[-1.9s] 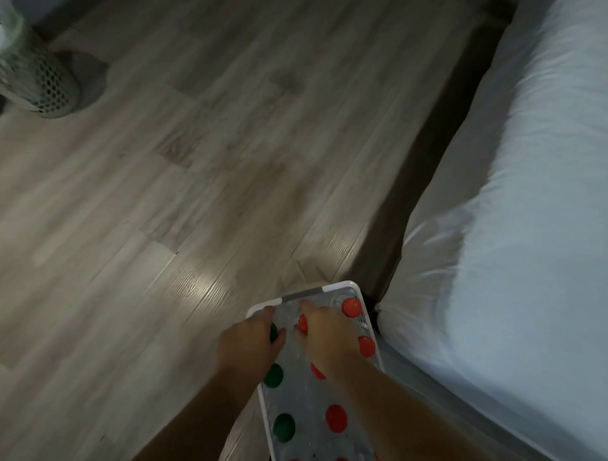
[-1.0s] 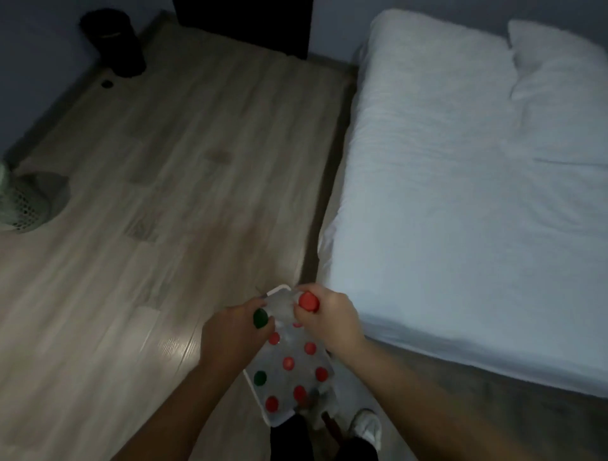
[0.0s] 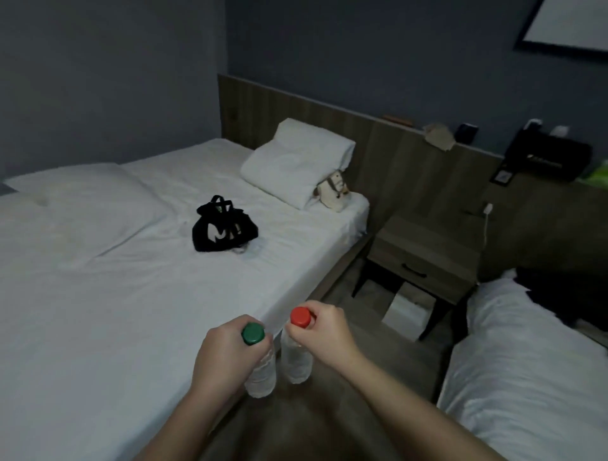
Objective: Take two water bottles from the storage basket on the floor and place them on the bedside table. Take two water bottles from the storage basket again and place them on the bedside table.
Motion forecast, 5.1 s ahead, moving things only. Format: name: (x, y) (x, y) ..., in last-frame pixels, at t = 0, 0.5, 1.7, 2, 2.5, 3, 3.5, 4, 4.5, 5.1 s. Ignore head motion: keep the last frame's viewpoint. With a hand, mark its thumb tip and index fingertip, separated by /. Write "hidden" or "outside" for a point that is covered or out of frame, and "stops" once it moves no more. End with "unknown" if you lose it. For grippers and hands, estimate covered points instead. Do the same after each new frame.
clear water bottle with green cap: (258, 364) (335, 313) (382, 240) (391, 231) (396, 223) (399, 223) (400, 223) (398, 220) stops
clear water bottle with red cap: (297, 350) (370, 317) (412, 250) (419, 241) (416, 232) (414, 229) (412, 231) (413, 229) stops
left hand: (268, 338)/(263, 337) (361, 272)/(353, 273) (408, 203)/(406, 200) (414, 196)/(412, 194) (413, 190)/(412, 190) (415, 192)/(413, 193) (415, 193)/(414, 193) (414, 192)/(409, 191) (392, 206)/(385, 204) (360, 235)/(352, 235)
right hand: (290, 328)/(295, 329) (381, 276)/(382, 275) (424, 208)/(426, 207) (432, 199)/(434, 198) (425, 192)/(426, 193) (423, 191)/(424, 193) (419, 195)/(421, 196) (420, 192)/(424, 195) (408, 207)/(407, 207) (368, 226)/(362, 225)

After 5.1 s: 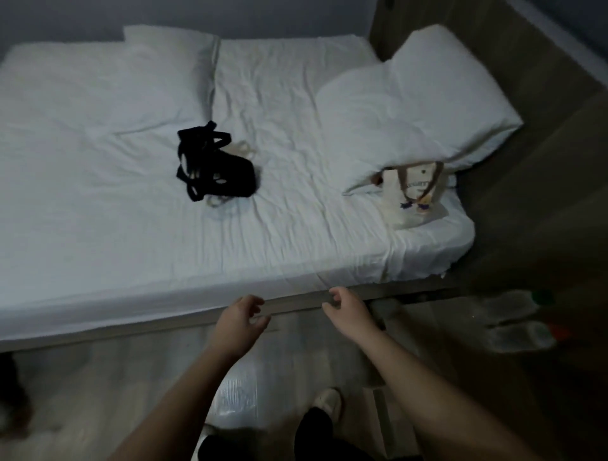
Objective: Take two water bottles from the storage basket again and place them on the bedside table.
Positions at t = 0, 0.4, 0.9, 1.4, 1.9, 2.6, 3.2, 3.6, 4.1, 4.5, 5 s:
left hand: (268, 316)/(263, 302) (84, 360)/(86, 345) outside outside outside outside outside outside outside outside outside
right hand: (323, 305)/(329, 294) (164, 340)/(178, 324) outside/(13, 338) outside outside outside outside outside outside outside outside

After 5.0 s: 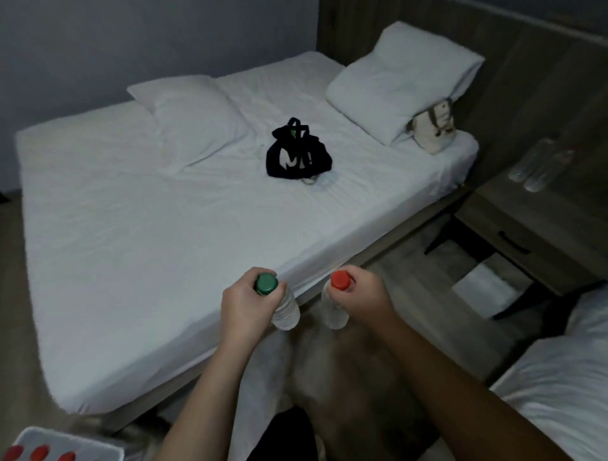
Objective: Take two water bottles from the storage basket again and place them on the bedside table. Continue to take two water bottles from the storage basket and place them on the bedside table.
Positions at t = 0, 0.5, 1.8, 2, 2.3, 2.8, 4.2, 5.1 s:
clear water bottle with green cap: (280, 304) (339, 243) (523, 185) (534, 185) (531, 173) (526, 158) (518, 168) (518, 168)
clear water bottle with red cap: (335, 302) (389, 256) (567, 207) (577, 206) (567, 189) (546, 169) (534, 178) (534, 178)
left hand: (281, 283)/(276, 278) (352, 223)/(349, 219) (550, 165)/(547, 160) (561, 162)/(556, 159) (559, 151)/(552, 149) (551, 138)/(548, 136) (521, 174)/(510, 170) (454, 235)/(441, 235)
right hand: (330, 290)/(333, 287) (387, 238)/(391, 232) (586, 183)/(587, 181) (594, 180)/(596, 179) (584, 163)/(585, 164) (562, 145)/(561, 149) (550, 176)/(545, 179) (465, 225)/(456, 224)

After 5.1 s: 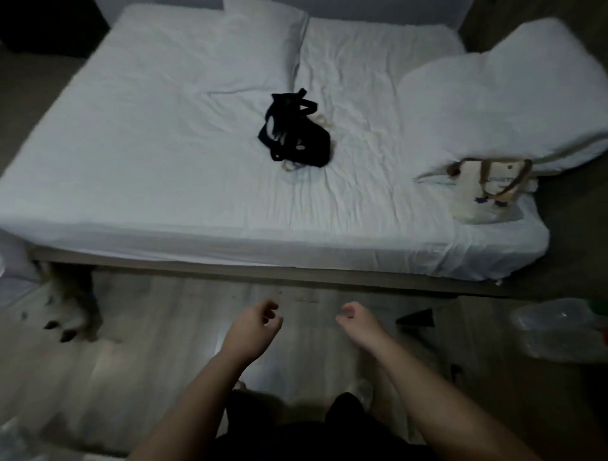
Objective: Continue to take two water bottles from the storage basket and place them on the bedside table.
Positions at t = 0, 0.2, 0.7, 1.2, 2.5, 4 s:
left hand: (281, 315)/(278, 304) (177, 321)/(177, 312) (57, 322)/(61, 316) outside outside outside
right hand: (337, 318)/(342, 311) (239, 320)/(247, 311) (115, 303)/(125, 291) (8, 257)/(21, 253) outside outside

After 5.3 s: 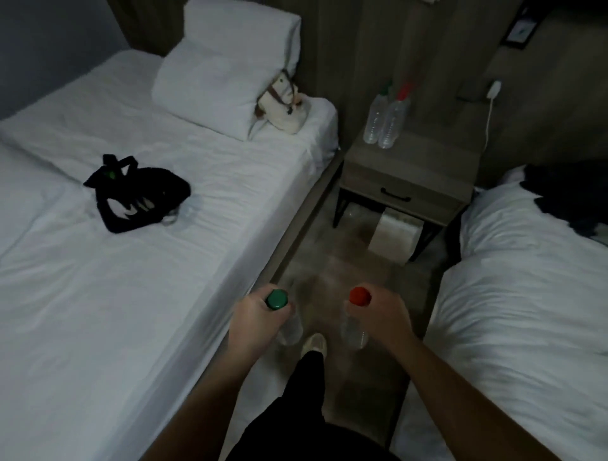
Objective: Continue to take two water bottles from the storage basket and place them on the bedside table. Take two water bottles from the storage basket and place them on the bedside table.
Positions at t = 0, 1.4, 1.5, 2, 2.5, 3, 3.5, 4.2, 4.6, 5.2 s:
clear water bottle with green cap: (285, 318) (356, 148) (359, 143) (367, 133) stops
clear water bottle with red cap: (356, 318) (395, 153) (395, 149) (388, 142) (389, 141) (388, 144) stops
left hand: (291, 304)/(290, 301) (370, 115)/(364, 112) (373, 109)/(367, 107) (379, 102)/(376, 100) (383, 106)/(379, 104) (376, 107)/(369, 104) (357, 158)/(343, 157) (326, 242)/(310, 246) (280, 407)/(264, 413) outside
right hand: (344, 301)/(350, 301) (399, 116)/(401, 115) (399, 114)/(401, 111) (389, 105)/(394, 109) (387, 104)/(390, 104) (391, 110)/(395, 105) (392, 154)/(392, 155) (348, 201)/(341, 197) (305, 329)/(291, 320) (219, 449)/(200, 435)

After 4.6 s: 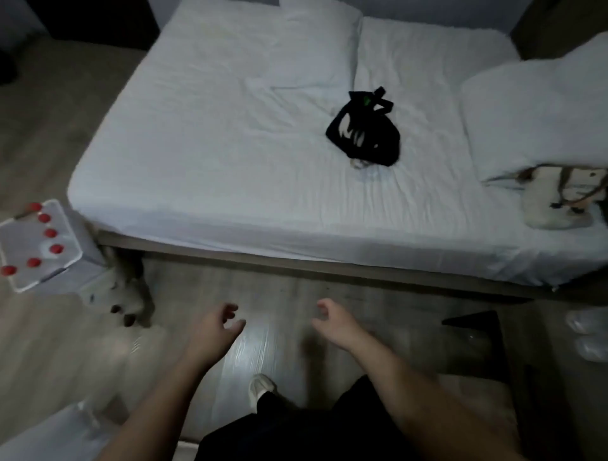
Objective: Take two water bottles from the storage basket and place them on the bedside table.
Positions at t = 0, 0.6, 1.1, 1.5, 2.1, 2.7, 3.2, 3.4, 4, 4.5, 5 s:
clear water bottle with red cap: (17, 273) (17, 273) (17, 273) (17, 273) (17, 273) (27, 272) (5, 260) outside outside (64, 240) (197, 273)
clear water bottle with red cap: (41, 265) (41, 265) (41, 265) (41, 265) (41, 265) (39, 266) (19, 253) (3, 246) outside (135, 265) (253, 341)
left hand: (244, 320)/(238, 308) (132, 307)/(127, 298) (46, 274)/(42, 272) outside outside (30, 264)/(29, 256) (7, 251)/(9, 245) outside outside (76, 230)/(81, 225) (211, 268)/(216, 264)
right hand: (313, 320)/(318, 305) (208, 284)/(214, 267) (110, 229)/(113, 218) (14, 231)/(18, 217) (1, 252)/(17, 237) (30, 262)/(39, 254) (6, 249)/(19, 242) outside/(5, 233) outside (130, 252)/(138, 252) (258, 325)/(258, 334)

